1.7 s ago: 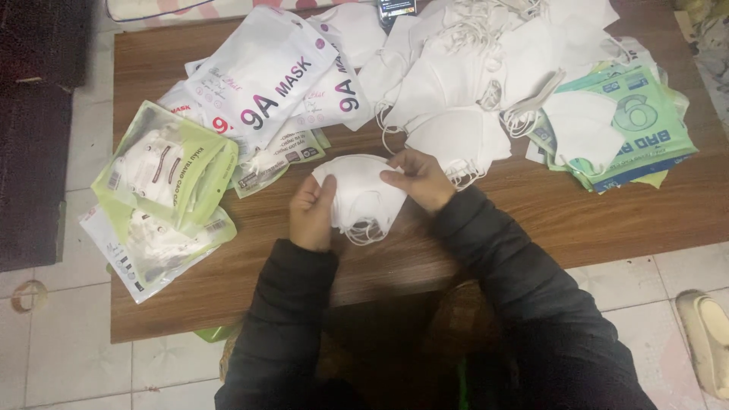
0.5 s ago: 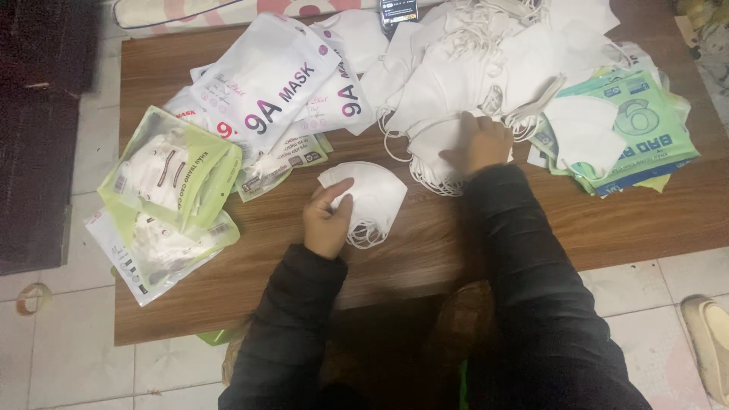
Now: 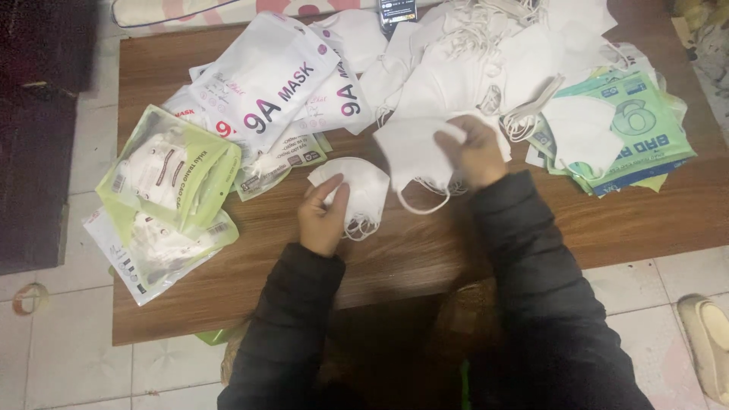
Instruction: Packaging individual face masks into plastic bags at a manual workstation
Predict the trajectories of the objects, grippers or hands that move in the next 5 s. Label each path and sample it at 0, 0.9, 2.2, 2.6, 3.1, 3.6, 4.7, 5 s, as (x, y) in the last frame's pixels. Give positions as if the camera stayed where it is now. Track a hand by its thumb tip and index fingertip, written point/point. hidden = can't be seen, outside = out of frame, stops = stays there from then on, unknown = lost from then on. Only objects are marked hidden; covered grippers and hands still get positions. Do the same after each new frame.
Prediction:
stack of white face masks: (357, 194) (362, 200) (370, 231) (382, 236) (381, 229) (391, 232) (378, 206) (373, 208)
white folded face mask: (417, 150) (369, 204) (376, 236) hidden hidden hidden hidden hidden
white folded face mask: hidden (444, 143) (447, 154) (395, 218) (383, 225) hidden hidden hidden
left hand: (345, 189)/(341, 177) (346, 186)/(348, 187) (355, 213)/(356, 214) (371, 211)/(373, 213) (363, 208)/(362, 209) (373, 211)/(350, 191) (316, 195)/(350, 190) (360, 205)/(362, 194)
right hand: (431, 136)/(436, 127) (433, 155)/(448, 112) (454, 160)/(461, 146) (402, 217)/(403, 201) (413, 210)/(406, 182) (407, 232)/(396, 210) (392, 209)/(386, 193) (393, 193)/(382, 177)

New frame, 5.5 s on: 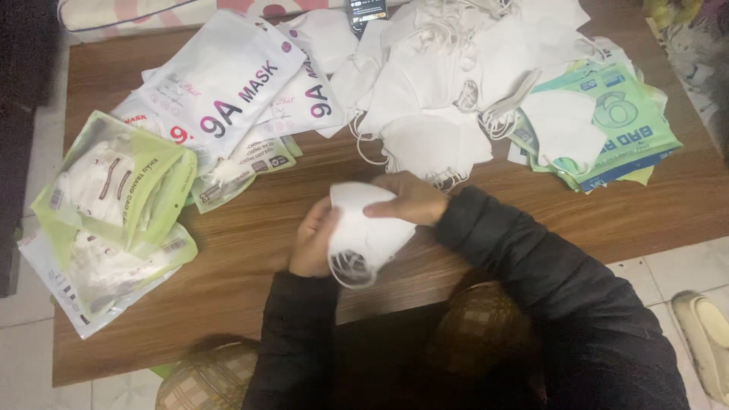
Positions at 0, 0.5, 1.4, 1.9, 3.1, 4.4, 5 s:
stack of white face masks: (367, 228) (347, 219) (334, 224) (334, 224) (337, 223) (350, 231) (349, 232)
left hand: (337, 211)/(339, 198) (319, 180)/(325, 190) (303, 187)/(353, 183) (303, 180)/(350, 180) (311, 190)/(350, 190) (319, 189)/(328, 209) (321, 188)/(327, 210)
right hand: (362, 215)/(364, 201) (342, 222)/(344, 197) (346, 213)/(338, 204) (349, 213)/(338, 183) (348, 212)/(345, 207) (351, 196)/(352, 207) (347, 197)/(349, 208)

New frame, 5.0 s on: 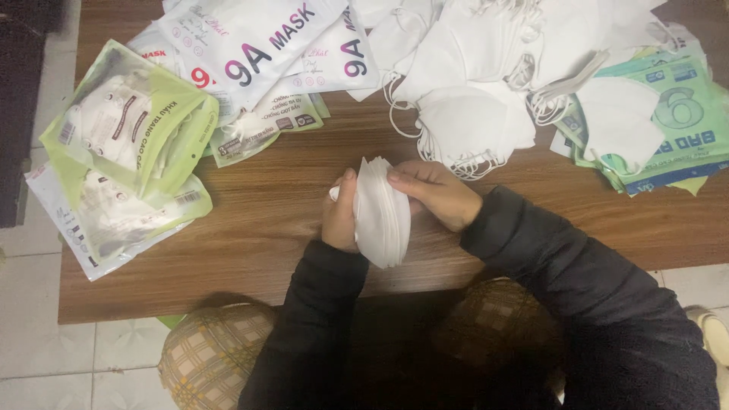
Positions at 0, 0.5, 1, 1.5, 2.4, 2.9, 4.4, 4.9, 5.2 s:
right hand: (383, 174)/(382, 186) (391, 170)/(388, 181) (389, 171)/(387, 179) (386, 185)/(382, 152) (384, 186)/(375, 168) (388, 174)/(382, 176) (380, 185)/(372, 172) (379, 193)/(375, 171) (382, 194)/(378, 169)

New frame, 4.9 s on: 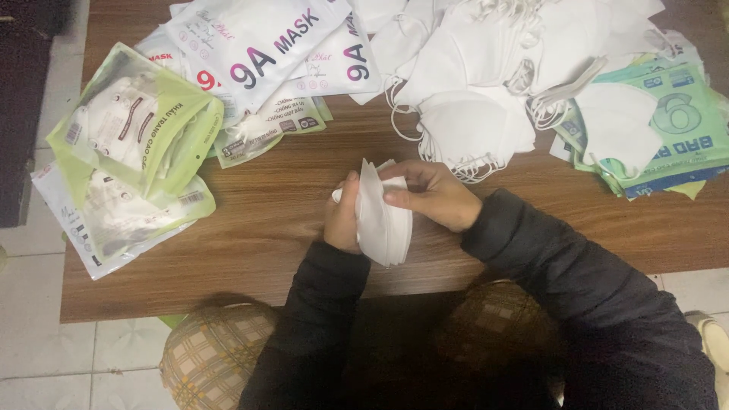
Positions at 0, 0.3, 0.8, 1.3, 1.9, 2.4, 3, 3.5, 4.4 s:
stack of white face masks: (383, 214) (383, 213) (383, 212) (385, 213) (391, 209) (375, 197) (382, 194) (331, 179) (404, 231)
green Bao An plastic bag: (667, 123) (667, 123) (667, 123) (667, 123) (667, 123) (667, 123) (677, 104) (670, 20) (329, 219)
white folded face mask: (617, 124) (617, 124) (617, 124) (617, 124) (617, 124) (608, 106) (591, 136) stops
left hand: (361, 166)/(365, 186) (357, 159)/(361, 188) (359, 162)/(364, 185) (364, 156)/(371, 179) (390, 194)/(375, 184) (365, 180)/(352, 177) (373, 175)/(363, 175) (302, 170)/(287, 162) (398, 206)/(387, 190)
right hand: (381, 196)/(377, 175) (384, 197)/(379, 172) (390, 194)/(380, 166) (383, 189)/(378, 169) (394, 183)/(393, 150) (605, 124)/(611, 105) (693, 129)/(719, 138) (614, 109)/(601, 108) (404, 213)/(381, 179)

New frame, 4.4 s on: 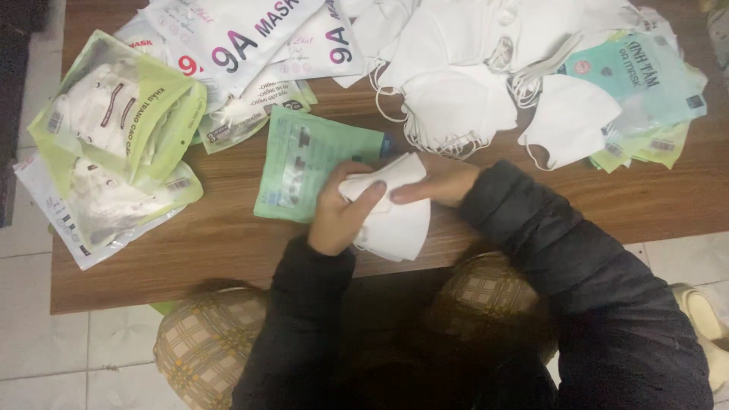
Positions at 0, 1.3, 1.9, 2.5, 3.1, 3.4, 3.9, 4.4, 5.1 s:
stack of white face masks: (393, 210) (376, 188) (379, 187) (380, 201) (372, 190) (375, 178) (353, 178) hidden hidden
green Bao An plastic bag: (316, 165) (316, 165) (316, 165) (305, 187) (265, 185) (269, 162) (236, 162) (273, 174) (281, 183)
left hand: (386, 185)/(375, 170) (365, 192)/(347, 173) (362, 174)/(354, 178) (350, 188)/(348, 180) (343, 179)/(340, 158) (352, 183)/(352, 160) (321, 179)/(319, 157) (344, 182)/(331, 162) (266, 178)/(262, 161)
right hand: (393, 191)/(368, 160) (371, 171)/(375, 149) (381, 178)/(372, 154) (362, 176)/(368, 156) (345, 192)/(350, 171) (344, 176)/(349, 168) (338, 164)/(345, 153) (328, 178)/(331, 173) (322, 195)/(309, 165)

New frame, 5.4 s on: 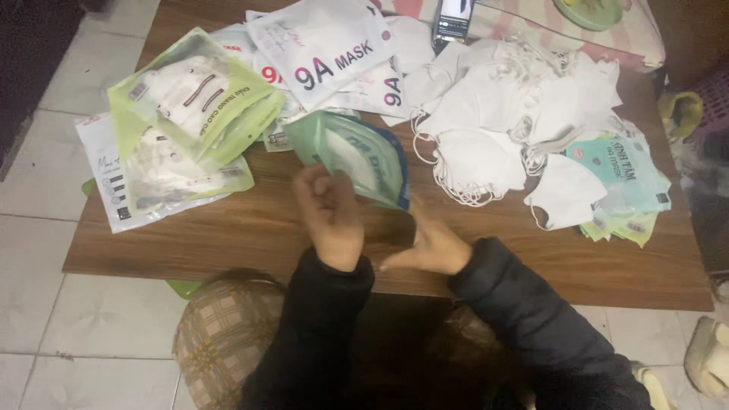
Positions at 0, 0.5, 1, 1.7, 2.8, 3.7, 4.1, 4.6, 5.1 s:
green Bao An plastic bag: (351, 157) (316, 98) (281, 62) stops
white folded face mask: hidden hidden hidden (468, 163) (443, 169) (422, 190) (412, 202) (393, 189) (383, 176)
white folded face mask: hidden hidden hidden hidden hidden hidden (416, 166) (414, 179) (444, 150)
left hand: (334, 177)/(326, 174) (371, 197)/(347, 172) (374, 187)/(360, 166) (428, 201)/(425, 184) (404, 189)/(399, 177) (409, 197)/(390, 177) (395, 182)/(392, 171) (365, 170)/(371, 166) (367, 171)/(369, 166)
right hand: (378, 265)/(389, 185) (360, 82)/(370, 82) (379, 113)/(380, 107) (466, 171)/(480, 135) (450, 171)/(455, 154) (439, 182)/(431, 172) (423, 190)/(421, 183) (420, 188)/(424, 164) (455, 144)/(457, 141)

